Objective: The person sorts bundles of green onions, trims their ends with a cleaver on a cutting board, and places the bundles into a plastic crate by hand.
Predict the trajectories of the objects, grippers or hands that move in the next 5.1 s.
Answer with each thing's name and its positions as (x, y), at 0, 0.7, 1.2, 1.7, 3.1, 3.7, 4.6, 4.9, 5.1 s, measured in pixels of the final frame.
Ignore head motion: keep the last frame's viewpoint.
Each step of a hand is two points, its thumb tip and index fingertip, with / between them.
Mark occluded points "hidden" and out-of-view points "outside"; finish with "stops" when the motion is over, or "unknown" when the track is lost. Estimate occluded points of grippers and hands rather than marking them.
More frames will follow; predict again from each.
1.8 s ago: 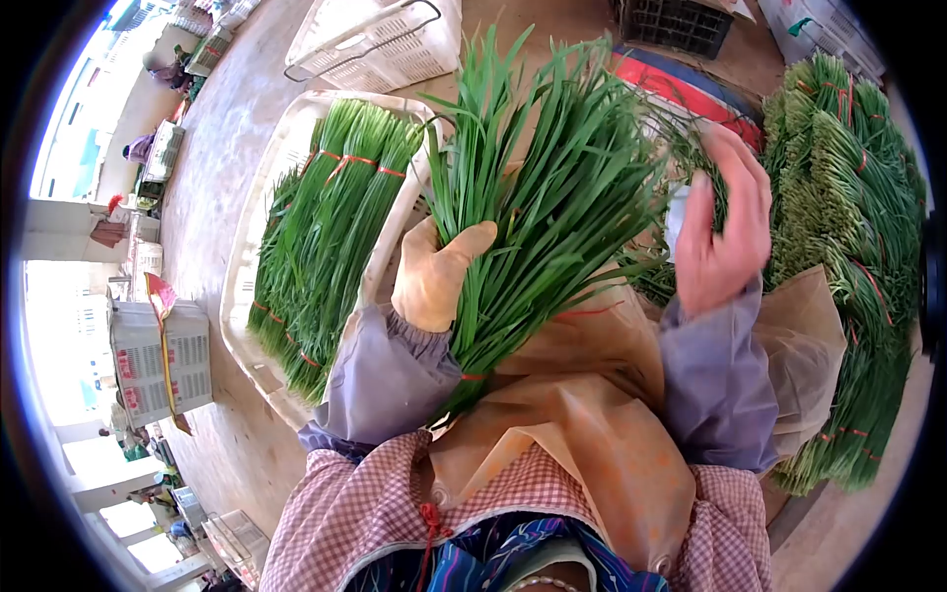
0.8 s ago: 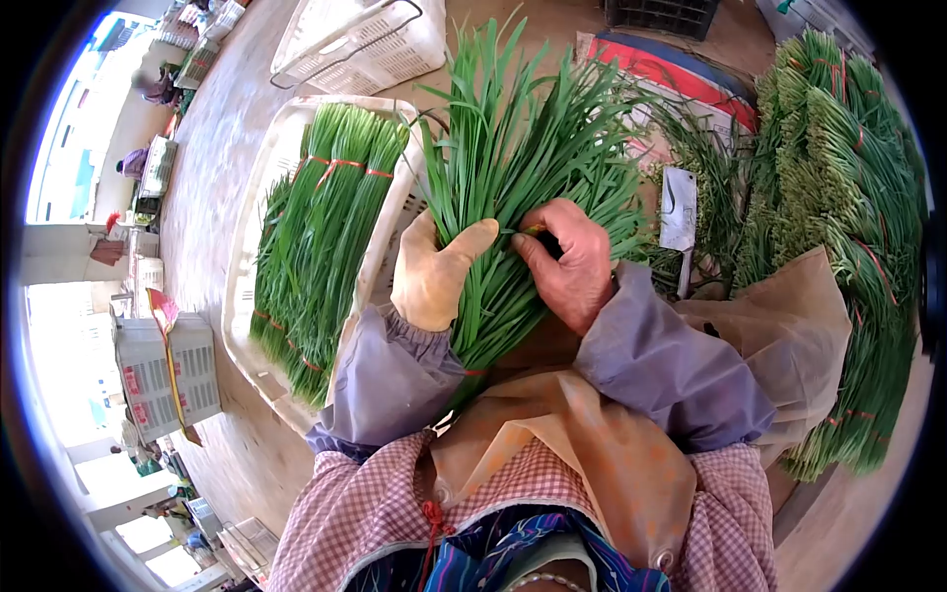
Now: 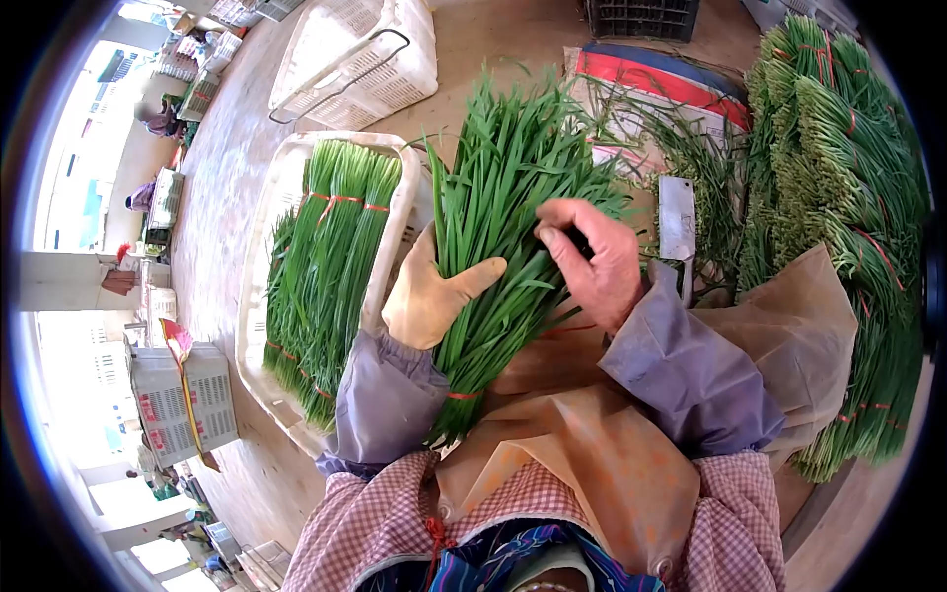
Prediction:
green onion bundle with red tie: (496, 252) (507, 250) (482, 271) (545, 230) (553, 245) (548, 242) (497, 292) (518, 278) (534, 273)
left hand: (506, 260)/(481, 211) (510, 266)/(486, 220) (456, 251)/(455, 218) (527, 309)/(521, 248) (469, 350)/(438, 249) (454, 321)/(454, 259) (492, 414)/(497, 398) (485, 334)/(460, 255) (515, 310)/(505, 203)
right hand: (544, 237)/(545, 214) (575, 251)/(589, 206) (524, 334)/(532, 291) (528, 286)/(510, 235) (635, 315)/(627, 265) (601, 360)/(589, 337) (529, 331)/(495, 245) (548, 327)/(555, 224) (543, 331)/(565, 228)

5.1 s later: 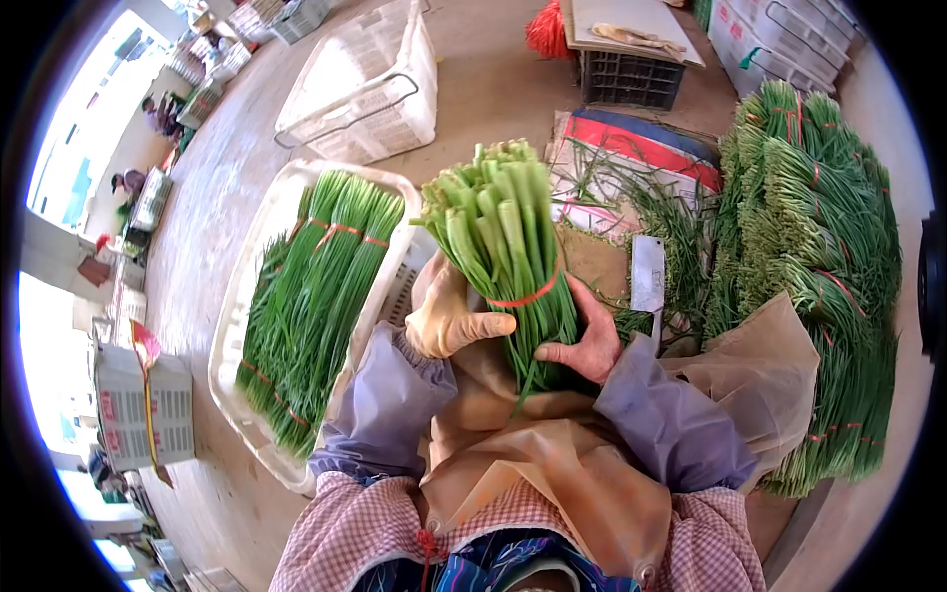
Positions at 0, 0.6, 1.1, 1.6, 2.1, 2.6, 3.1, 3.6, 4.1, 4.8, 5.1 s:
green onion bundle with red tie: (530, 303) (541, 275) (539, 279) (526, 276) (512, 281) (514, 287) (510, 286) (508, 285) (504, 281) (520, 279) (571, 263)
steel cleaver: (647, 277) (647, 277) (647, 277) (647, 277) (645, 278) (626, 240) (607, 252) (602, 236) (595, 242) (641, 280) (637, 281)
left hand: (519, 327)/(511, 241) (584, 249)/(579, 201) (588, 263)/(574, 206) (579, 257)/(563, 214) (572, 280)/(569, 228) (585, 275)/(577, 234) (586, 275)/(574, 239) (589, 273)/(576, 245) (587, 274)/(576, 244) (565, 286)/(553, 245) (611, 242)/(599, 202)
right hand: (533, 357)/(555, 269) (612, 238)/(628, 202) (629, 202)/(632, 198) (573, 357)/(573, 350) (650, 325)/(664, 309) (631, 283)/(634, 281) (622, 294)/(628, 299) (616, 268)/(618, 270) (610, 278)/(610, 280) (640, 309)/(652, 307) (648, 231)/(664, 209)

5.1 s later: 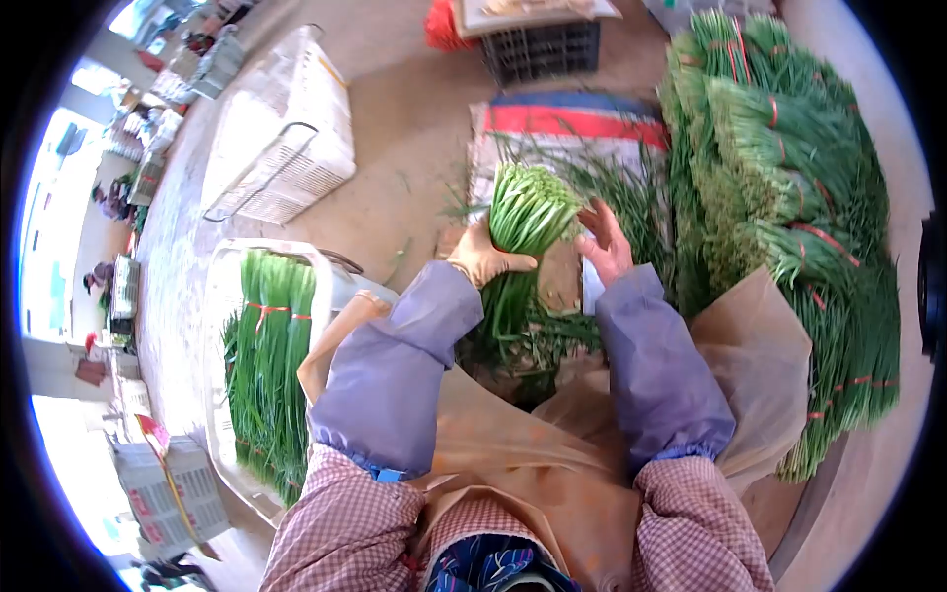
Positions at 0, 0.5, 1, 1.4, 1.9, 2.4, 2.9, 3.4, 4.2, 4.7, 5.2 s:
green onion bundle with red tie: (513, 274) (441, 347) (210, 404) (180, 369) (241, 320) (247, 330) stops
left hand: (533, 262)/(516, 214) (385, 382)/(389, 276) (131, 431)/(139, 376) (174, 363)/(153, 339) (240, 303)/(228, 288) (210, 317)/(192, 302) (238, 428)/(242, 425) (261, 421)/(261, 424) (235, 439)/(239, 432) (233, 438)/(238, 432) (259, 427)/(261, 422)
right hand: (575, 238)/(595, 200) (450, 379)/(453, 309) (365, 440)/(340, 399) (513, 362)/(513, 346) (534, 387)/(536, 367) (538, 377)/(540, 364) (526, 368)/(529, 359) (523, 362)/(525, 357) (513, 293)/(510, 288) (240, 401)/(238, 406) (258, 400)/(253, 397)

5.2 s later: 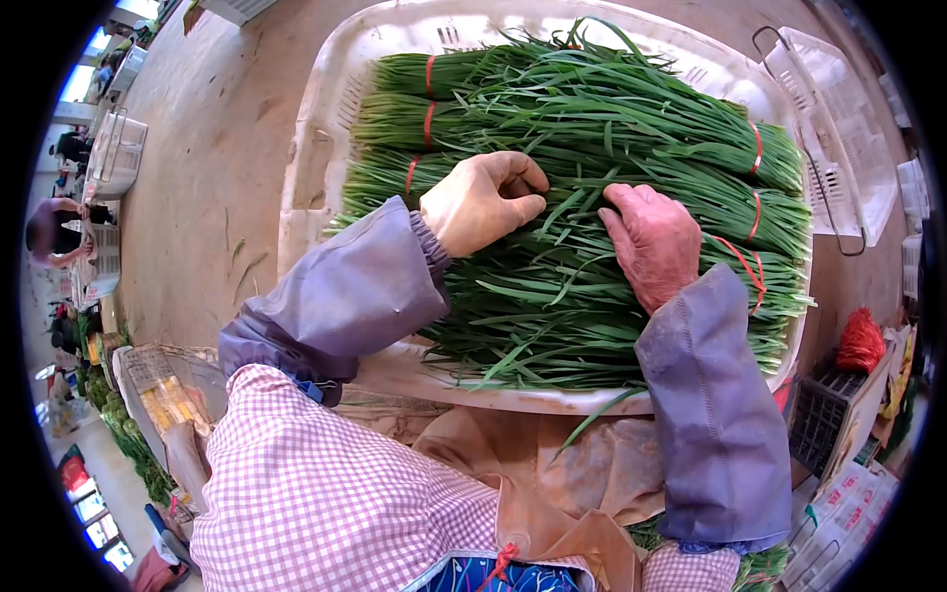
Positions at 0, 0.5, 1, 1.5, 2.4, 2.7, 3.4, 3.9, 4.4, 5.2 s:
left hand: (538, 204)/(538, 192) (557, 197)/(550, 191) (517, 209)/(511, 217) (495, 269)/(492, 270) (451, 433)/(458, 428) (455, 470)/(460, 449) (464, 460)/(466, 439) (464, 463)/(464, 438) (441, 478)/(457, 458) (456, 431)/(448, 417)
right hand: (605, 213)/(610, 197) (605, 214)/(607, 193) (598, 228)/(600, 220) (563, 260)/(552, 248) (507, 460)/(493, 456) (586, 277)/(591, 270) (581, 282)/(586, 272) (584, 276)/(589, 272) (525, 405)/(521, 387) (462, 257)/(458, 244)

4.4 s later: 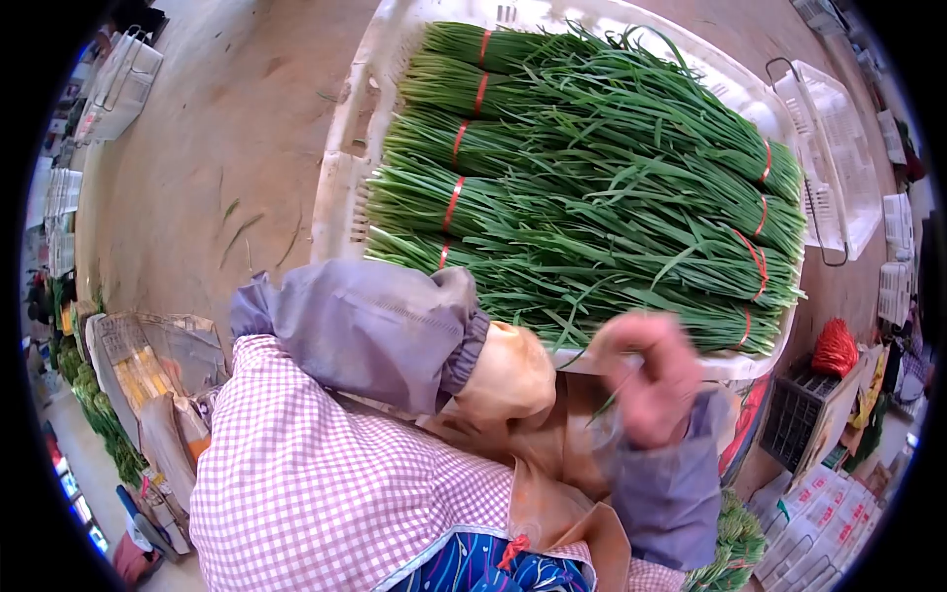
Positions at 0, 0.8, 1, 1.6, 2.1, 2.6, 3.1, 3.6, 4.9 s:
left hand: (495, 441)/(507, 420) (499, 395)/(493, 380) (488, 397)/(481, 389) (479, 394)/(474, 385) (456, 489)/(467, 481) (488, 386)/(481, 377) (493, 376)/(484, 364) (494, 384)/(493, 368) (644, 573)/(653, 556)
right hand: (602, 354)/(606, 334) (521, 218)/(520, 206) (517, 218)/(520, 208) (519, 214)/(522, 210) (557, 443)/(542, 417) (567, 116)/(569, 106) (556, 117)/(557, 109) (546, 133)/(550, 129) (703, 589)/(716, 586)

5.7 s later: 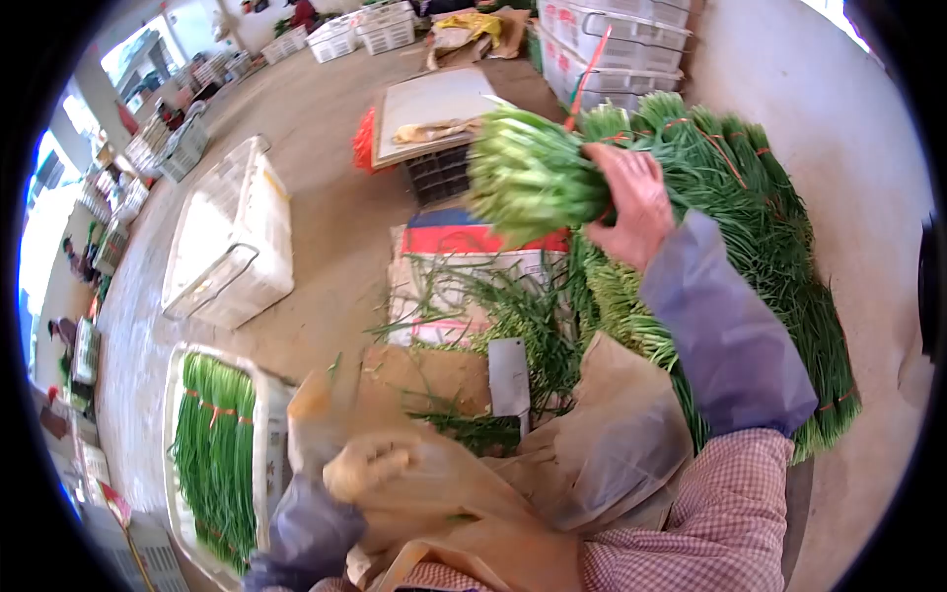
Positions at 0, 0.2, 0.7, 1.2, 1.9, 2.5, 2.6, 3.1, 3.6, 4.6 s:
green onion bundle with long-tailed red tie: (621, 185) (362, 365) (281, 471) (266, 474) (283, 473) (311, 457) (310, 455) (310, 468) (325, 467) (320, 472)
left hand: (408, 462)/(417, 446) (269, 429)/(330, 418) (275, 552)/(278, 506) (255, 495)/(257, 468) (273, 490)/(274, 466) (293, 451)/(290, 435) (297, 456)/(291, 436) (290, 472)/(286, 444) (329, 498)/(308, 435) (311, 474)/(302, 459)
right hand: (586, 218)/(584, 152) (367, 421)/(321, 401) (311, 562)/(286, 563) (316, 516)/(301, 509) (309, 471)/(314, 477) (357, 474)/(339, 458) (320, 523)/(292, 509) (373, 519)/(344, 478) (371, 484)/(351, 468) (332, 467)/(317, 460)

